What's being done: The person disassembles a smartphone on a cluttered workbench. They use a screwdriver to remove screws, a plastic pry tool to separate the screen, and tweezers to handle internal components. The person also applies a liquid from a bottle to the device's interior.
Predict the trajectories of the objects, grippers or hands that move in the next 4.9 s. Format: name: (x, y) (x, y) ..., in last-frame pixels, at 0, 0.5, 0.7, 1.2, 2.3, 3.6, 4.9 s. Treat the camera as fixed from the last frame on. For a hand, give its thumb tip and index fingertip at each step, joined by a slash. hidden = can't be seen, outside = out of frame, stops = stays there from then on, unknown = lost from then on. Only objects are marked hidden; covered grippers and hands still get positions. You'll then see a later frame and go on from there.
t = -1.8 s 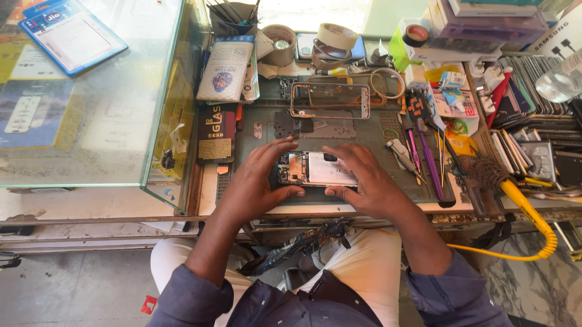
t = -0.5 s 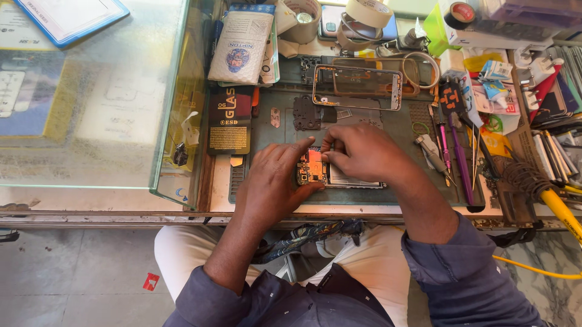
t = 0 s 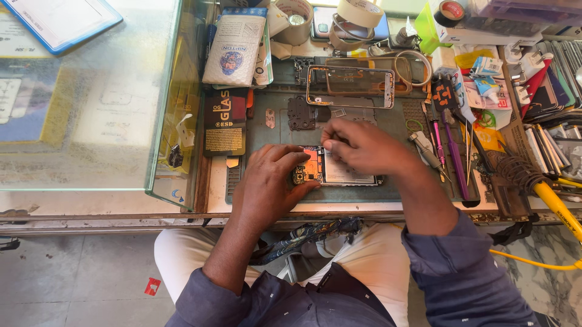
left hand: (316, 186)/(306, 156) (313, 179)/(305, 152) (309, 176)/(304, 165) (291, 179)/(292, 178) (292, 176)/(297, 167) (301, 175)/(304, 165) (316, 186)/(305, 155)
right hand: (327, 145)/(326, 140) (435, 161)/(431, 155) (439, 171)/(438, 164) (444, 178)/(439, 180) (433, 174)/(427, 175) (425, 172)/(420, 173) (326, 148)/(330, 143)

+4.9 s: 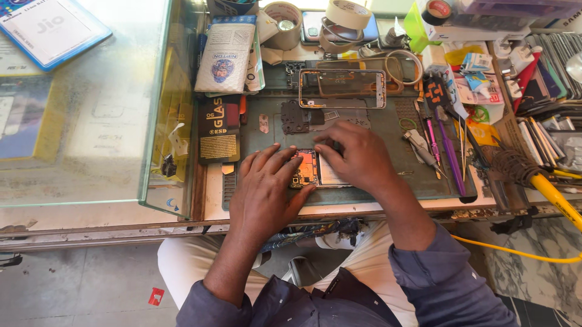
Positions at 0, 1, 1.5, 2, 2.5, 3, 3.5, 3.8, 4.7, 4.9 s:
thin metal pry tool: hidden hidden hidden hidden (485, 94) (403, 192) (353, 214) (350, 213) (351, 215) (358, 220)
right hand: (318, 150)/(322, 144) (323, 200)/(319, 183) (431, 141)/(434, 137) (422, 141)/(435, 139) (470, 113)/(480, 108) (381, 180)/(387, 178) (337, 201)/(344, 198) (334, 199)/(343, 196) (335, 200)/(344, 201) (338, 206)/(348, 206)

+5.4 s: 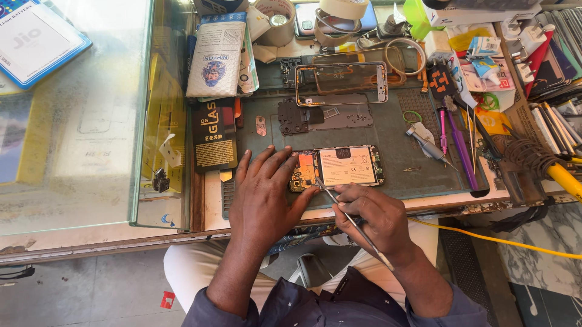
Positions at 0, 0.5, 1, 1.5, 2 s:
thin metal pry tool: (355, 224) (350, 225) (350, 223) (352, 210) (346, 201)
left hand: (313, 191)/(292, 153) (313, 190)/(292, 152) (312, 190)/(292, 153) (311, 193)/(297, 159) (309, 192)/(303, 163)
right hand: (333, 210)/(345, 208) (330, 208)/(346, 213) (332, 209)/(342, 210) (330, 204)/(330, 192) (334, 194)/(330, 188)

